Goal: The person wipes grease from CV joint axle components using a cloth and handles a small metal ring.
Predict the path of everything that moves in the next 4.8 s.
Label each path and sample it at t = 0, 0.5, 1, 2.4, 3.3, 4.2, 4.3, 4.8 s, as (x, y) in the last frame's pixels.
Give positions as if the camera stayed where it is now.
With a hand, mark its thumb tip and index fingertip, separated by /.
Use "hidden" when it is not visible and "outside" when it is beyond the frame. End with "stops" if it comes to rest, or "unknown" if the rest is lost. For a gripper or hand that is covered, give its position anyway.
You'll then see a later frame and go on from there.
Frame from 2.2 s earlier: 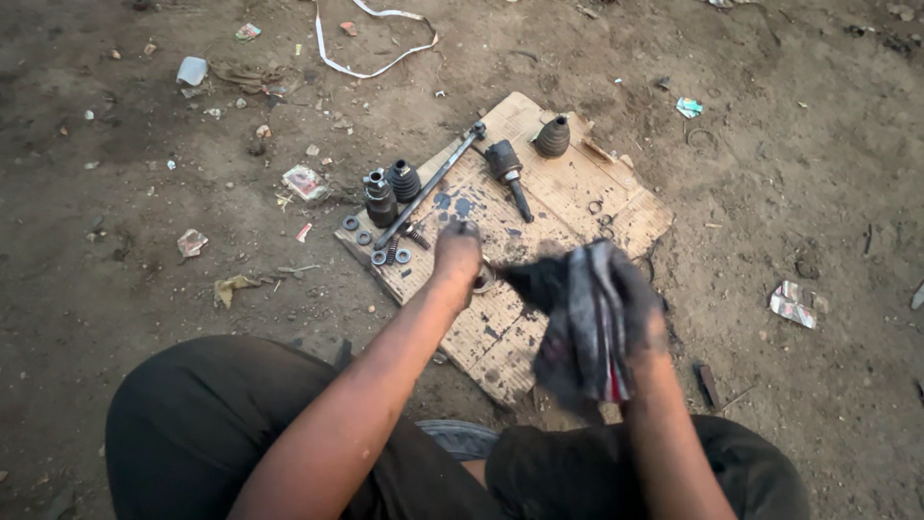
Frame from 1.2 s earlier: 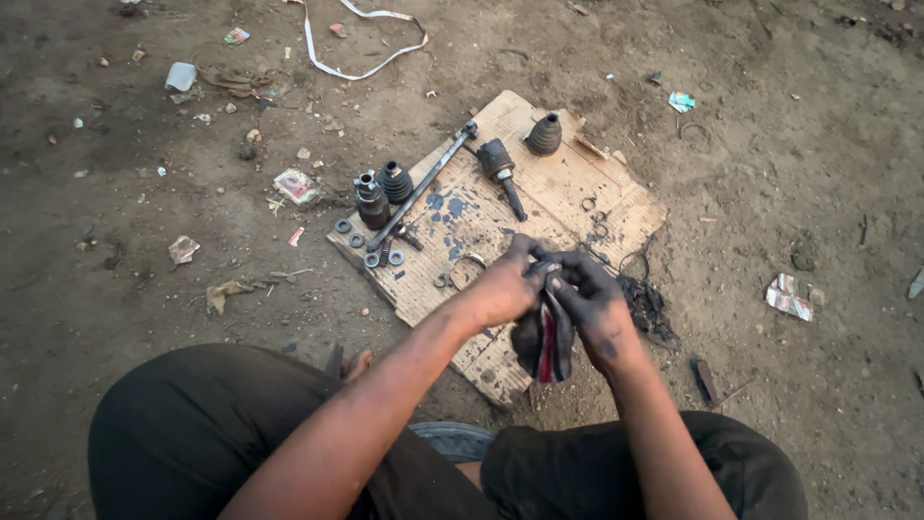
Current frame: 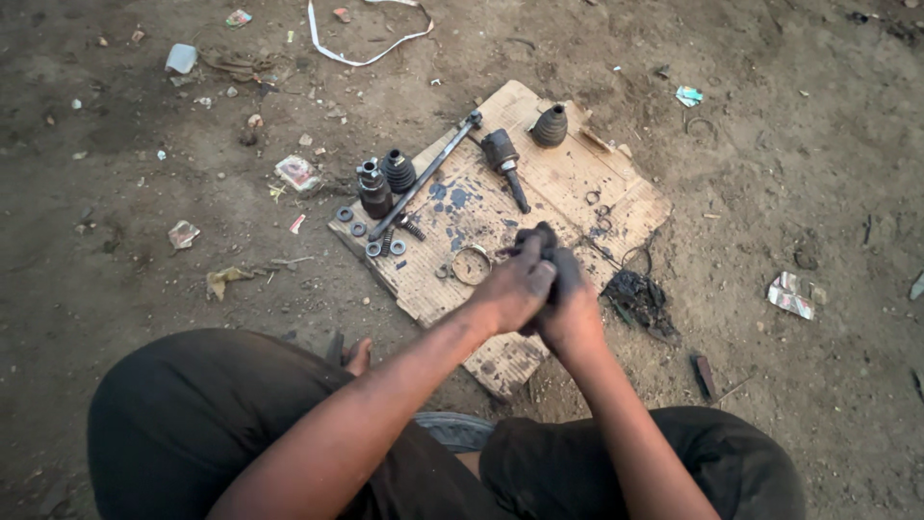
dark greasy cloth with red stripe: (540, 260) (513, 239) (541, 287) (564, 250) (577, 257) (567, 293) (568, 290) (548, 301)
small metal ring: hidden hidden hidden (578, 241) (596, 269) (569, 251) stops
left hand: (540, 265)/(536, 244) (538, 273)/(523, 242) (526, 260)/(536, 245) (568, 258)/(564, 238) (573, 286)/(583, 264) (568, 261)/(564, 260) (561, 258)/(559, 258) (562, 263)/(567, 264)
right hand: (535, 281)/(546, 260) (523, 289)/(539, 256) (555, 254)/(548, 242) (587, 247)/(590, 218) (617, 245)/(608, 232) (585, 248)/(585, 256) (582, 249)/(578, 252) (575, 262)/(575, 259)

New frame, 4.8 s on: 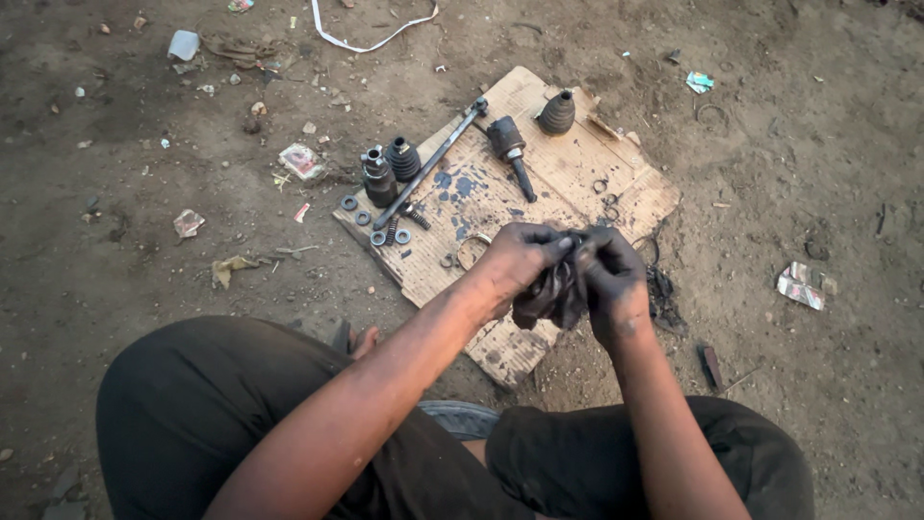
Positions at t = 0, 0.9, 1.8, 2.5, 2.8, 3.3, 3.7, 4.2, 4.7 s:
dark greasy cloth with red stripe: (556, 289) (567, 281) (679, 250) (676, 261) (673, 256) (622, 267) (590, 261) (591, 295) (635, 278)
small metal ring: (577, 243) (575, 252) hidden hidden hidden (421, 229) stops
left hand: (570, 250)/(575, 252) (569, 254)/(578, 256) (407, 239)/(400, 239) (432, 223)/(439, 204) (429, 243)/(436, 216) (620, 203)/(624, 178) (596, 185)/(594, 179) (640, 344)/(653, 300) (638, 349)/(649, 327)
right hand: (584, 250)/(584, 247) (585, 250)/(578, 243) (749, 220)/(705, 199) (739, 222)/(705, 210) (727, 219)/(696, 208) (707, 215)/(649, 190) (606, 249)/(582, 246) (597, 254)/(578, 252) (628, 241)/(618, 241)

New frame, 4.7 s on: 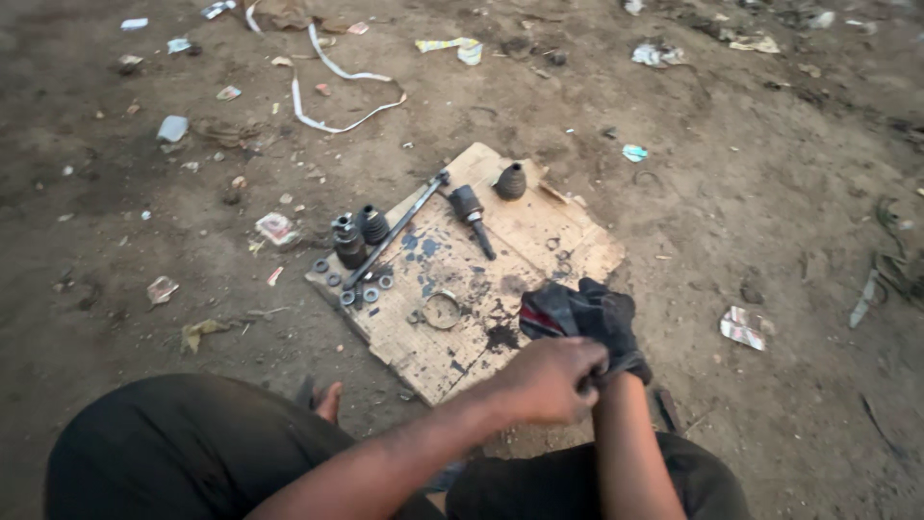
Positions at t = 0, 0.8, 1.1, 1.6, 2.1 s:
dark greasy cloth with red stripe: (585, 321) (561, 298) (585, 286) (604, 295) (601, 288)
left hand: (586, 388)/(596, 366) (513, 280)/(508, 274) (556, 302)/(542, 284) (539, 299)/(534, 303) (470, 220)/(483, 211)
right hand: (579, 287)/(571, 287) (560, 276)/(550, 275) (587, 265)/(572, 265) (615, 263)/(600, 255) (619, 260)/(603, 256)

